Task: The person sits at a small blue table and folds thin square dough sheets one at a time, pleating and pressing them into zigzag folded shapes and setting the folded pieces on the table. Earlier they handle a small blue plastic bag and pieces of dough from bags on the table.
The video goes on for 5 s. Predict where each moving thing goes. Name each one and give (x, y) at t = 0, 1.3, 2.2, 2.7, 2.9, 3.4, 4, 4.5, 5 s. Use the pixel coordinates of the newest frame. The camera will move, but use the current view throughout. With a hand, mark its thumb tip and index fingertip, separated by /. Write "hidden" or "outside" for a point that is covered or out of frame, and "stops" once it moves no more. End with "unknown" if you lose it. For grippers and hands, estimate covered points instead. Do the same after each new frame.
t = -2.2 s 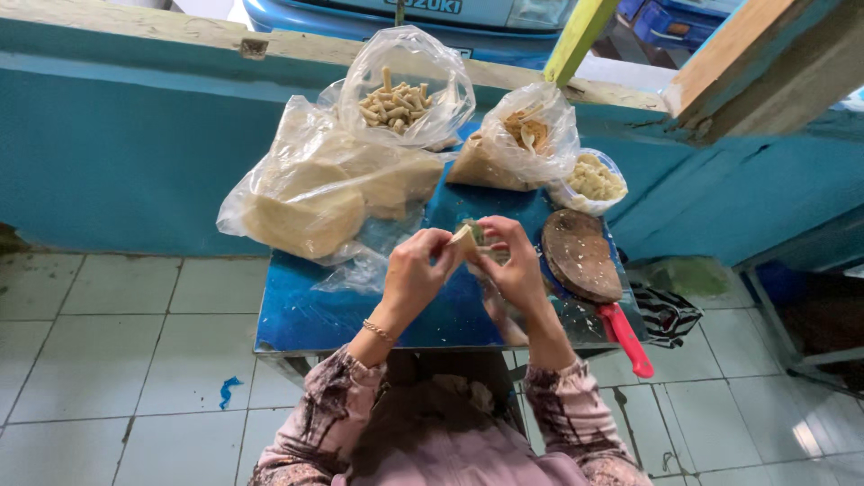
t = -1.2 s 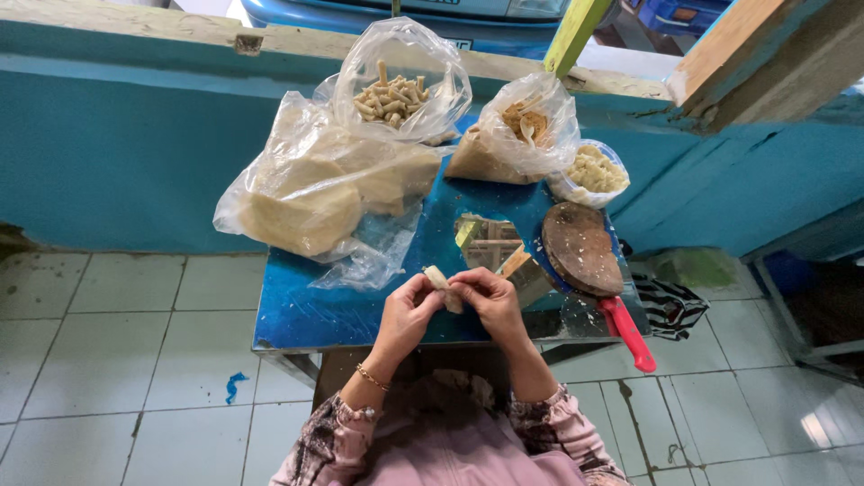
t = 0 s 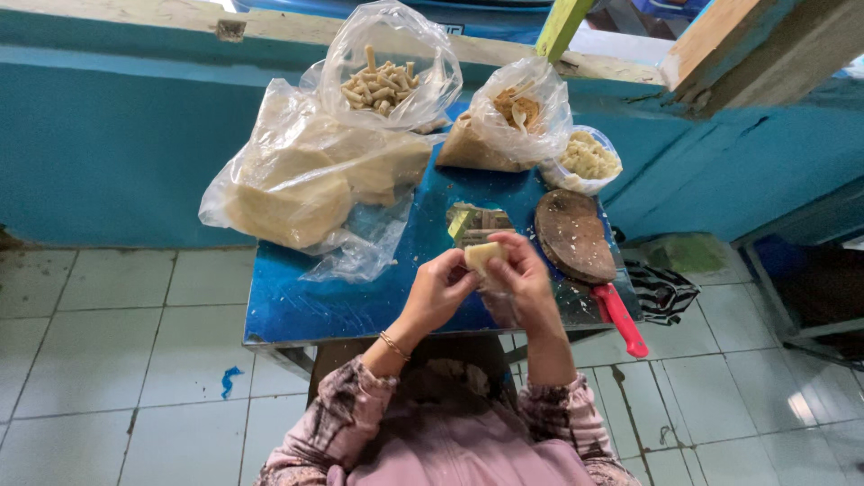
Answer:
triangular dough sheets: (483, 259) (362, 219) stops
narrow blue plastic film strip: hidden hidden hidden hidden (445, 217) (425, 194) (446, 189) (464, 185) (522, 194)
left hand: (478, 276)/(475, 260) (476, 316)/(493, 296) (467, 266)/(465, 265) (439, 259)/(443, 239) (443, 239)/(451, 219) (431, 196)/(435, 195) (428, 203)/(431, 194) (435, 172)/(442, 167) (436, 213)/(434, 214)
right hand: (496, 261)/(496, 238) (505, 274)/(500, 267) (485, 279)/(480, 260) (450, 243)/(448, 238) (454, 214)/(449, 209) (444, 208)/(439, 201) (449, 181)/(443, 170) (453, 176)/(456, 171) (515, 178)/(521, 179)

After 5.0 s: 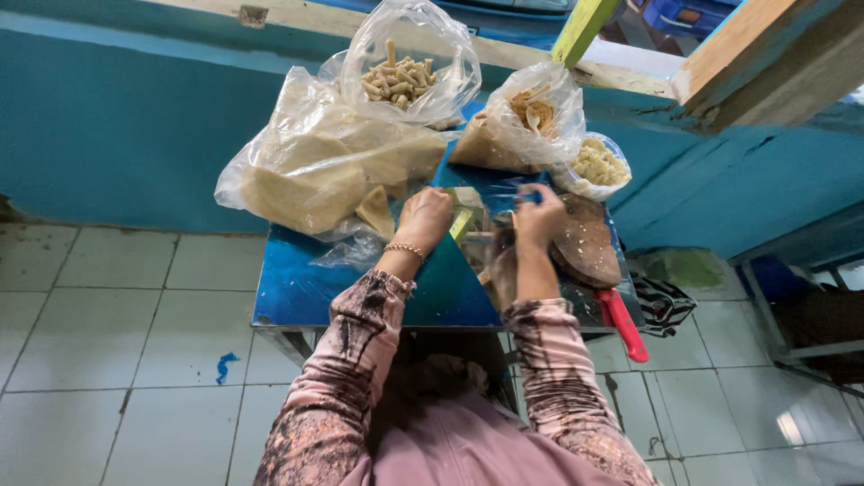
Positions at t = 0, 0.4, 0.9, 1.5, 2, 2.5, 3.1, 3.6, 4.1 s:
narrow blue plastic film strip: (529, 197) (625, 226) (501, 239) (474, 231) (480, 224) (503, 281) (496, 287) (251, 416) (286, 364)
left hand: (443, 211)/(441, 213) (434, 199)/(433, 203) (431, 201)/(433, 204) (436, 204)/(436, 206) (452, 223)/(456, 222) (489, 335)/(499, 328) (482, 281)/(494, 273) (218, 414)/(231, 392) (198, 401)/(186, 394)
right hand: (523, 181)/(530, 182) (635, 213)/(650, 210) (514, 237)/(497, 224) (474, 206)/(456, 186) (472, 191)/(466, 189) (517, 297)/(511, 281) (497, 273)/(497, 264) (514, 315)/(514, 309) (497, 331)/(497, 322)

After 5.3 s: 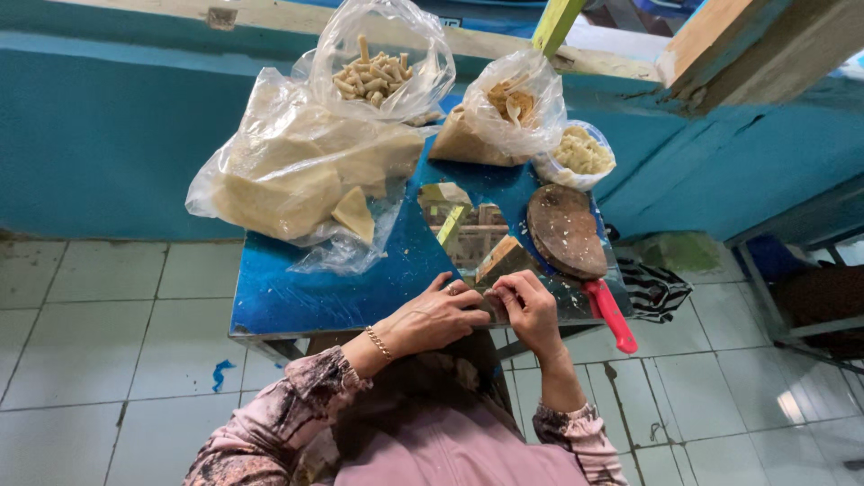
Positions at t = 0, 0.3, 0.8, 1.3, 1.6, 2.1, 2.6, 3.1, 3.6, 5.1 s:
left hand: (466, 332)/(485, 324) (467, 331)/(484, 324) (466, 330)/(486, 321) (470, 321)/(487, 320) (478, 321)/(489, 321) (462, 312)/(481, 309) (464, 313)/(450, 301) (462, 293)/(474, 291) (458, 298)/(471, 294) (451, 306)/(446, 291)
right hand: (500, 287)/(499, 284) (500, 288)/(498, 285) (499, 287)/(498, 284) (499, 287)/(498, 284) (502, 288)/(499, 283) (489, 316)/(486, 299) (462, 290)/(460, 284) (495, 273)/(492, 267) (463, 372)/(459, 365) (458, 291)/(458, 292)

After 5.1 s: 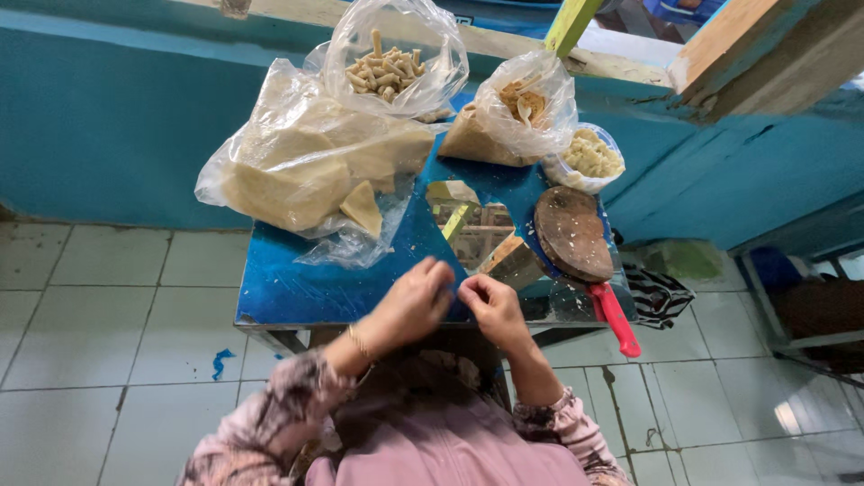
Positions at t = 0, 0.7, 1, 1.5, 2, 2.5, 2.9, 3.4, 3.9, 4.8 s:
large crumpled blue plastic film: hidden (469, 281) (493, 267) (476, 252) (441, 241) (419, 253) (435, 250) (423, 248) (422, 249) (416, 246)
left hand: (454, 304)/(450, 290) (462, 292)/(457, 284) (464, 283)/(467, 265) (461, 256)/(468, 243) (441, 244)/(436, 235) (411, 249)/(412, 236) (415, 239)/(416, 232) (397, 240)/(402, 223) (402, 229)/(392, 212) (387, 238)/(388, 227)
right hand: (461, 289)/(461, 290) (466, 284)/(460, 270) (481, 263)/(483, 257) (476, 262)/(476, 254) (468, 245)/(466, 219) (428, 242)/(421, 234) (436, 226)/(426, 211) (414, 215)/(410, 209) (407, 219)/(400, 209) (393, 207)/(383, 196)

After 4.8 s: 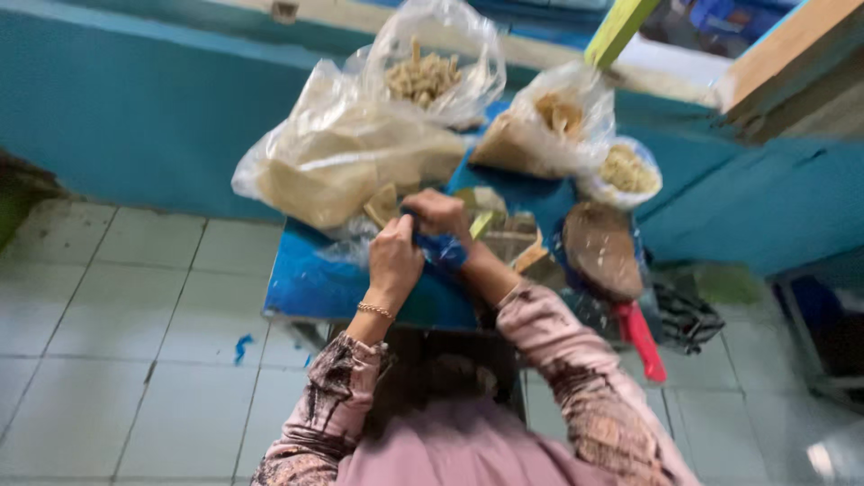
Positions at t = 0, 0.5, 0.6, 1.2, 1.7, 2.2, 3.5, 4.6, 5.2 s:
large crumpled blue plastic film: (440, 250) (433, 245) (433, 246) (399, 311) (443, 335) (392, 357) (367, 292) (219, 307) (232, 357)
left hand: (412, 241)/(413, 229) (405, 246)/(406, 236) (404, 247)/(406, 235) (397, 329)/(422, 276) (425, 342)/(439, 329) (391, 352)/(397, 331) (376, 282)/(373, 270) (228, 338)/(192, 295) (345, 286)/(341, 265)
right hand: (419, 210)/(411, 198) (416, 270)/(418, 244) (415, 260)/(415, 246) (422, 307)/(412, 294) (482, 327)/(492, 302) (470, 311)/(469, 297) (396, 276)/(394, 268) (432, 239)/(419, 225) (450, 227)/(449, 219)

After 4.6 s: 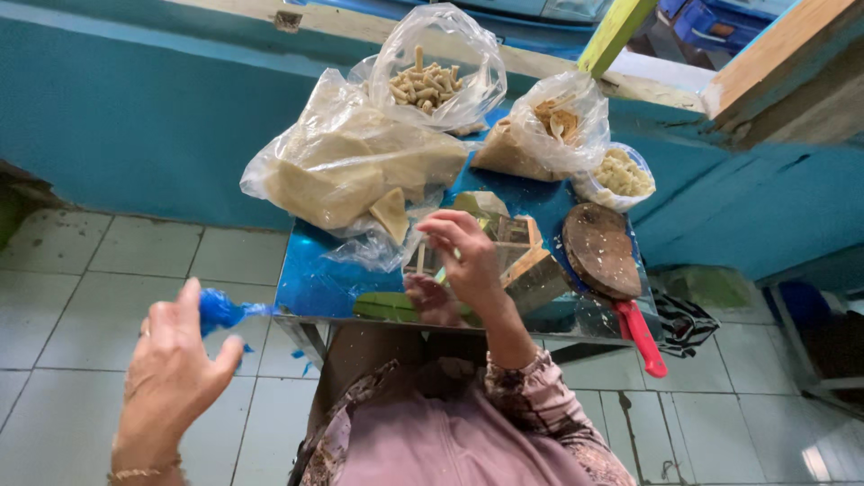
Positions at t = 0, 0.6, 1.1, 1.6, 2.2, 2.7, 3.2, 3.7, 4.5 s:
triangular dough sheets: (390, 213) (390, 213) (390, 213) (390, 213) (387, 213) (447, 230) (453, 244) (464, 247) (464, 243)
large crumpled blue plastic film: (223, 312) (236, 362) stops
left hand: (232, 343)/(197, 299) (350, 289)/(346, 268) (387, 288)/(390, 276) (384, 285)/(387, 277) (377, 253)/(367, 256) (427, 243)/(409, 195) (449, 232)/(454, 219) (458, 247)/(448, 218) (458, 243)/(457, 220)
right hand: (436, 241)/(423, 227) (452, 231)/(450, 223) (406, 291)/(419, 288) (415, 287)/(416, 283) (387, 215)/(398, 208) (471, 217)/(464, 212) (463, 262)/(465, 245) (467, 244)/(466, 238) (470, 239)/(466, 241)

